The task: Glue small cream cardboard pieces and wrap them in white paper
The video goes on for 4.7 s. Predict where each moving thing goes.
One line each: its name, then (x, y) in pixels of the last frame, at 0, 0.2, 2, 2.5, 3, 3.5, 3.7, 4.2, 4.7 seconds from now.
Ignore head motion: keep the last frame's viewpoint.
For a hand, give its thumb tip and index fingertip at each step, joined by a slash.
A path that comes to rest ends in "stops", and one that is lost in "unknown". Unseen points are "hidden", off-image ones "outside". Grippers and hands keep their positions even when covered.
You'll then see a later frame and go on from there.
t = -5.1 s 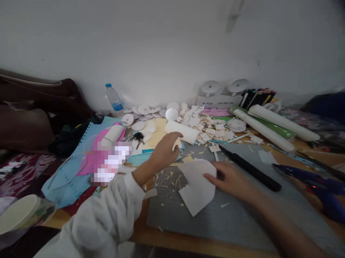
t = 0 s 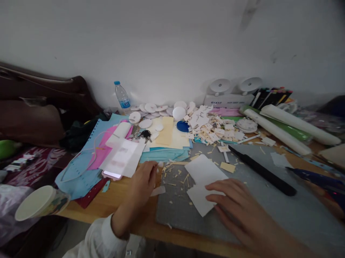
white paper sheet with torn edge: (206, 183) (207, 183) (327, 253) (239, 216) (239, 216) (240, 216) (230, 199) (227, 197) (230, 201)
small cream cardboard piece: (227, 167) (227, 167) (227, 167) (226, 165) (224, 166) (222, 156) (221, 171) (211, 177) (209, 177)
narrow white paper strip: (158, 166) (157, 172) stops
left hand: (154, 169)/(159, 168) (156, 165)/(157, 159) (210, 216)/(218, 203) (176, 192)/(183, 178) (189, 205)/(197, 193) (209, 190)/(209, 190) (208, 178)/(205, 176) (212, 179)/(207, 166) (214, 178)/(209, 168)
right hand: (220, 205)/(208, 201) (229, 200)/(220, 191) (281, 196)/(276, 196) (232, 174)/(225, 167) (230, 172)/(227, 167) (231, 156)/(229, 157) (225, 164)/(226, 168) (218, 172)/(217, 174) (215, 173)/(213, 173)

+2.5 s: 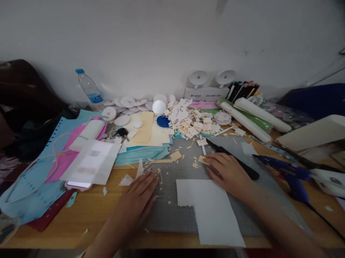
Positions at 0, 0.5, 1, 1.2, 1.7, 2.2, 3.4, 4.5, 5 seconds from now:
white paper sheet with torn edge: (212, 209) (212, 209) (213, 210) (205, 196) (202, 195) (205, 198) (200, 208) (210, 205) (220, 203)
small cream cardboard piece: (203, 160) (202, 161) (199, 153) (197, 168) (188, 174) (187, 174) (194, 183) (192, 184) (193, 186)
left hand: (153, 197)/(161, 180) (165, 209)/(174, 195) (186, 189)/(186, 188) (185, 177)/(183, 175) (188, 179)/(183, 165) (190, 178)/(186, 167) (190, 175)/(191, 175) (193, 179)/(192, 179) (184, 180)/(188, 180)
right hand: (208, 169)/(202, 162) (206, 167)/(204, 162) (206, 153)/(204, 154) (200, 163)/(201, 166) (194, 170)/(193, 172) (191, 171)/(190, 171) (191, 174)/(194, 173) (192, 177)/(195, 178) (195, 178)/(196, 178)

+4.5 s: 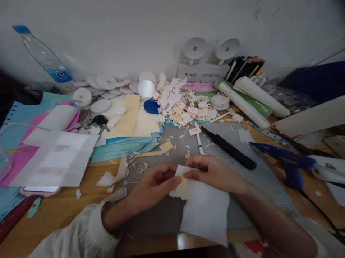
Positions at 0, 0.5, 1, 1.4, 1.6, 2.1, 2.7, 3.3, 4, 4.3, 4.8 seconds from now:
white paper sheet with torn edge: (204, 205) (216, 202) (214, 194) (215, 190) (217, 190) (217, 191) (217, 192) (218, 192) (218, 193) stops
left hand: (184, 179)/(183, 176) (174, 178)/(179, 177) (183, 193)/(185, 185) (185, 193)/(189, 182) (182, 188)/(190, 179) (183, 189)/(188, 179) (186, 195)/(186, 182) (185, 197)/(188, 179) (183, 197)/(190, 178) (183, 197)/(190, 177) (182, 196)/(192, 174)
right hand: (183, 175)/(186, 175) (187, 174)/(187, 173) (192, 163)/(191, 164) (193, 165)/(192, 163) (193, 166)/(193, 163) (192, 165)/(192, 165) (193, 165)/(192, 165) (193, 166)/(192, 167) (198, 172)/(199, 175) (201, 177)/(203, 182) (208, 185)/(209, 191)

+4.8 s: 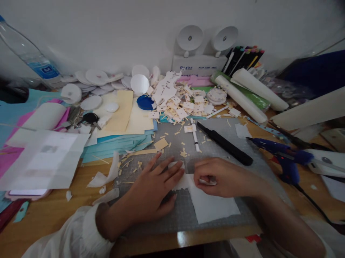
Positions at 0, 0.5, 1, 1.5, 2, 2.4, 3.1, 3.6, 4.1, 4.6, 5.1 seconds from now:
white paper sheet with torn edge: (211, 196) (207, 219) (244, 216) (169, 135) (159, 134) stops
small cream cardboard piece: hidden hidden hidden hidden (173, 170) (172, 169) (179, 181) (175, 183) (175, 180) (167, 174) (164, 169)
small white paper piece: hidden (179, 176) (180, 177) (178, 180) (177, 177) (176, 178) (177, 178) (179, 173) (177, 174) (170, 170) (169, 168)
left hand: (176, 196)/(186, 172) (175, 195)/(188, 172) (177, 199)/(187, 175) (176, 202)/(185, 175) (158, 171)/(170, 155) (147, 161)/(154, 156) (148, 165)/(157, 163) (170, 184)/(171, 165) (167, 180)/(172, 171) (170, 183)/(164, 172) (164, 174)/(165, 176)
right hand: (203, 183)/(204, 189) (218, 213)/(211, 218) (226, 183)/(226, 181) (187, 126)/(186, 117) (177, 174)/(174, 164) (176, 174)/(165, 164) (181, 179)/(178, 171) (173, 180)/(178, 177) (177, 175)/(187, 186) (173, 169)/(172, 167) (175, 174)/(170, 163)

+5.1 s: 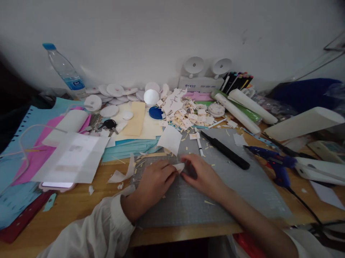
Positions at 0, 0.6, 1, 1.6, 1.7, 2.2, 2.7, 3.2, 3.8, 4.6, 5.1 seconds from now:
small cream cardboard piece: (176, 168) (174, 161) (171, 162) (170, 163) (173, 165) (176, 159) (174, 159) (169, 161) (168, 160) (170, 161) (169, 157)
blue hot glue gun: (276, 159) (276, 159) (276, 159) (282, 148) (267, 142) (225, 135) (223, 139) (220, 138) (216, 139) (213, 140) (213, 140)
left hand: (175, 172)/(175, 174) (176, 164)/(173, 170) (179, 164)/(171, 167) (180, 165)/(179, 159) (179, 164)/(180, 157) (177, 161)/(182, 158) (172, 155)/(176, 153) (174, 158)/(170, 156) (172, 157)/(171, 152) (171, 158)/(172, 153) (173, 158)/(174, 148)
right hand: (184, 174)/(180, 163) (195, 172)/(184, 164) (284, 184)/(297, 176) (269, 157)/(272, 150) (251, 150)/(260, 143) (211, 143)/(221, 143) (209, 147)/(221, 147) (209, 149)/(218, 148) (206, 151)/(216, 149) stops

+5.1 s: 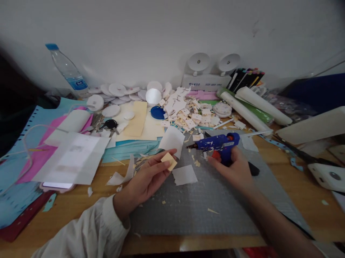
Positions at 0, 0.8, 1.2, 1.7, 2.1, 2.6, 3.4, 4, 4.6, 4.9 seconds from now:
small cream cardboard piece: (169, 161) (164, 159) (166, 160) (168, 159) (172, 164) (175, 167) (176, 169) stops
blue hot glue gun: (218, 143) (223, 146) (224, 154) (222, 156) (221, 157) (218, 162) (217, 164) (219, 163) stops
left hand: (173, 162)/(175, 152) (164, 157)/(169, 154) (166, 155)/(173, 156) (168, 158)/(174, 156) (173, 167)/(175, 161) (178, 174)/(176, 160) (179, 176)/(176, 163) (179, 178)/(176, 164) (177, 177)/(175, 162) (177, 175)/(175, 162)
right hand: (208, 156)/(218, 155) (210, 158)/(221, 156) (210, 161)/(221, 163) (209, 162)/(218, 163) (209, 163)/(218, 167) (210, 167)/(210, 165) (208, 168)/(211, 161) (211, 164)/(214, 159) stops

